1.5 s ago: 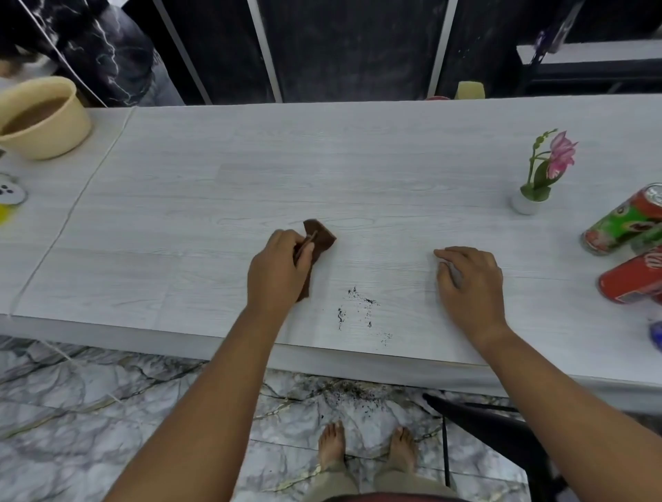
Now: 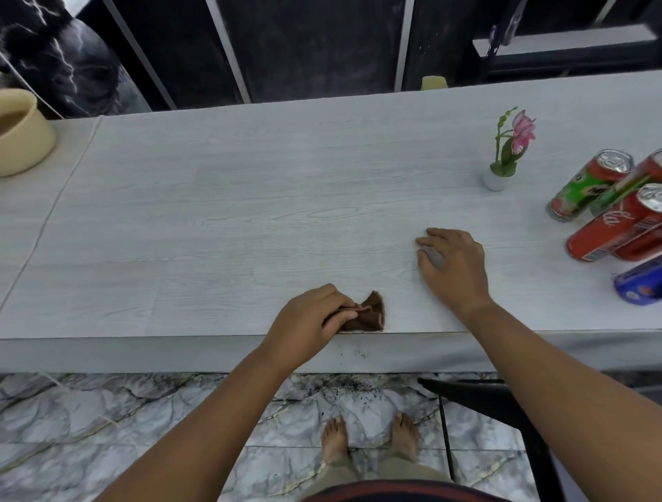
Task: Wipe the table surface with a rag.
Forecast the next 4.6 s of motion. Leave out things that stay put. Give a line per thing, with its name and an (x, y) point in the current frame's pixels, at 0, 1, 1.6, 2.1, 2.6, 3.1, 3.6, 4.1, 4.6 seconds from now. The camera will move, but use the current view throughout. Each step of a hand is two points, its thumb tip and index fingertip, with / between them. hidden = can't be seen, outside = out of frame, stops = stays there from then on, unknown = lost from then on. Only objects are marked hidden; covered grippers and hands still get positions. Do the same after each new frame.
brown rag: (362, 314) (366, 274) (376, 293) (378, 314) (356, 279) (341, 297) (353, 271) (368, 281) (394, 298)
left hand: (352, 311)/(353, 304) (359, 275)/(355, 267) (366, 292)/(362, 285) (369, 315)/(367, 306) (324, 263)/(321, 250) (286, 273)/(283, 259) (301, 272)/(304, 259) (352, 295)/(353, 259) (381, 300)/(384, 288)
right hand: (426, 254)/(422, 244) (426, 255)/(422, 244) (427, 254)/(423, 245) (426, 255)/(422, 244) (423, 251)/(419, 237) (352, 300)/(344, 282) (368, 275)/(362, 257) (387, 297)/(397, 266) (436, 310)/(425, 307)

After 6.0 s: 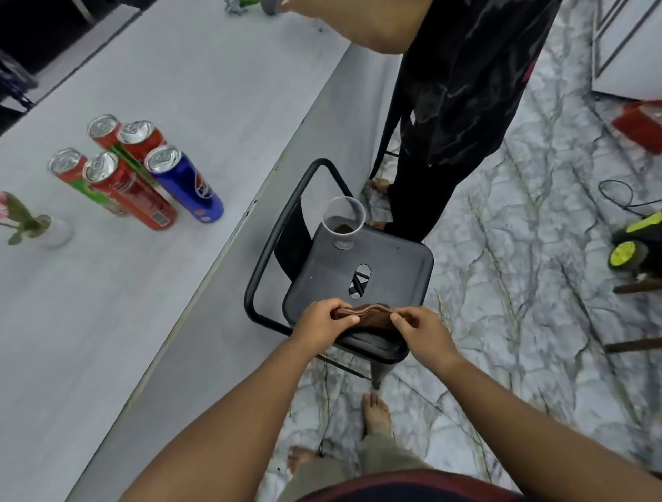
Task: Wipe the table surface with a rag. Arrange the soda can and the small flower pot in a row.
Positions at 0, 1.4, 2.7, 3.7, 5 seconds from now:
brown rag: (367, 317) (346, 320) (346, 320) hidden hidden
red Coca-Cola can: (131, 193) (131, 193) (117, 208) outside outside
blue Pepsi can: (186, 184) (186, 184) (164, 184) outside outside
left hand: (357, 318)/(352, 313) (130, 394)/(118, 370) (149, 223)/(113, 210) outside outside
right hand: (392, 316)/(389, 315) (174, 364)/(175, 322) (162, 217)/(168, 185) outside outside

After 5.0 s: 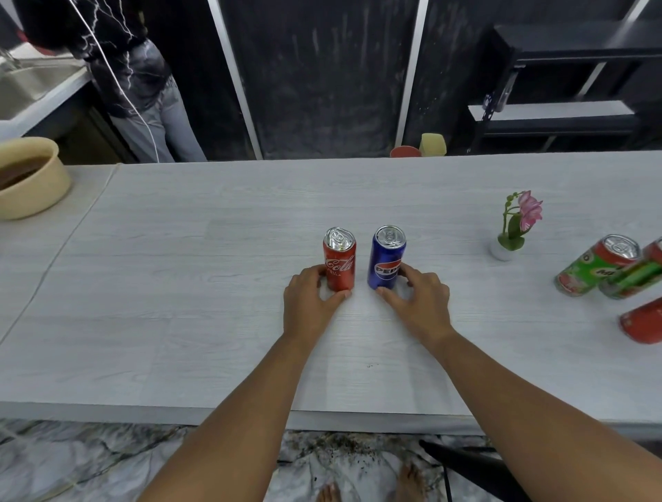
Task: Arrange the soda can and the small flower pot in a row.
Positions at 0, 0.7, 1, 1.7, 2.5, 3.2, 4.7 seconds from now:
red Coca-Cola can: (643, 322) (643, 322) (643, 322) (643, 322) (574, 302) (443, 263) (432, 259)
left hand: (351, 291)/(327, 272) (349, 293)/(325, 272) (348, 307)/(324, 284) (453, 355)/(438, 316) (441, 358)/(426, 316) (339, 346)/(319, 316) (579, 302)/(555, 265)
right hand: (379, 288)/(392, 265) (380, 290)/(393, 265) (393, 300)/(417, 267) (636, 346)/outside (556, 312)/(593, 301) (426, 281)/(453, 256) (625, 298)/outside

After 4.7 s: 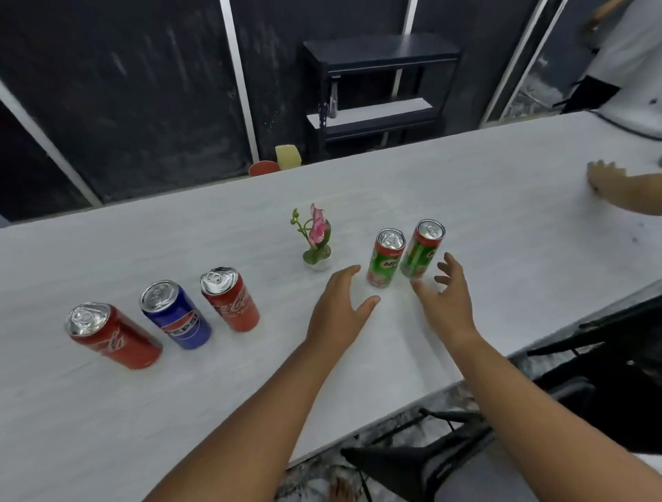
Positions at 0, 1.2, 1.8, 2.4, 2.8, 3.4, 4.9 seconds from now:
green Milo can: (385, 258) (245, 349) (59, 398) (45, 362) (46, 358) stops
green Milo can: (422, 248) (313, 298) (287, 292) (284, 288) stops
left hand: (377, 296)/(356, 265) (266, 372)/(243, 339) (98, 413)/(62, 388) (83, 382)/(46, 359) (77, 380)/(53, 358) (80, 379)/(59, 358) (133, 435)/(107, 410)
right hand: (412, 279)/(445, 255) (297, 326)/(316, 310) (274, 321)/(293, 302) (272, 316)/(290, 297) (271, 316)/(288, 298) (272, 317)/(289, 300) (293, 263)/(320, 247)

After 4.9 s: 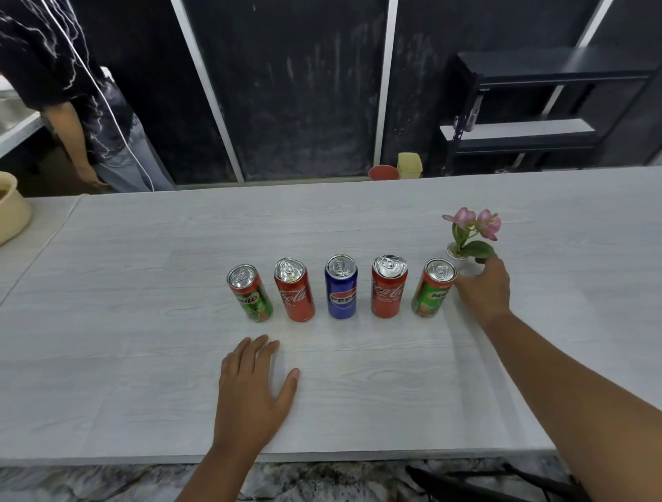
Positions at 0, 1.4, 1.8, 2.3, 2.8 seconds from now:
small white pot with pink flower: (468, 245) (387, 344) (353, 345) (345, 342) (343, 342)
right hand: (444, 268)/(469, 259) (368, 366)/(379, 351) (340, 368)/(357, 361) (338, 370)/(352, 358) (373, 406)/(387, 369)

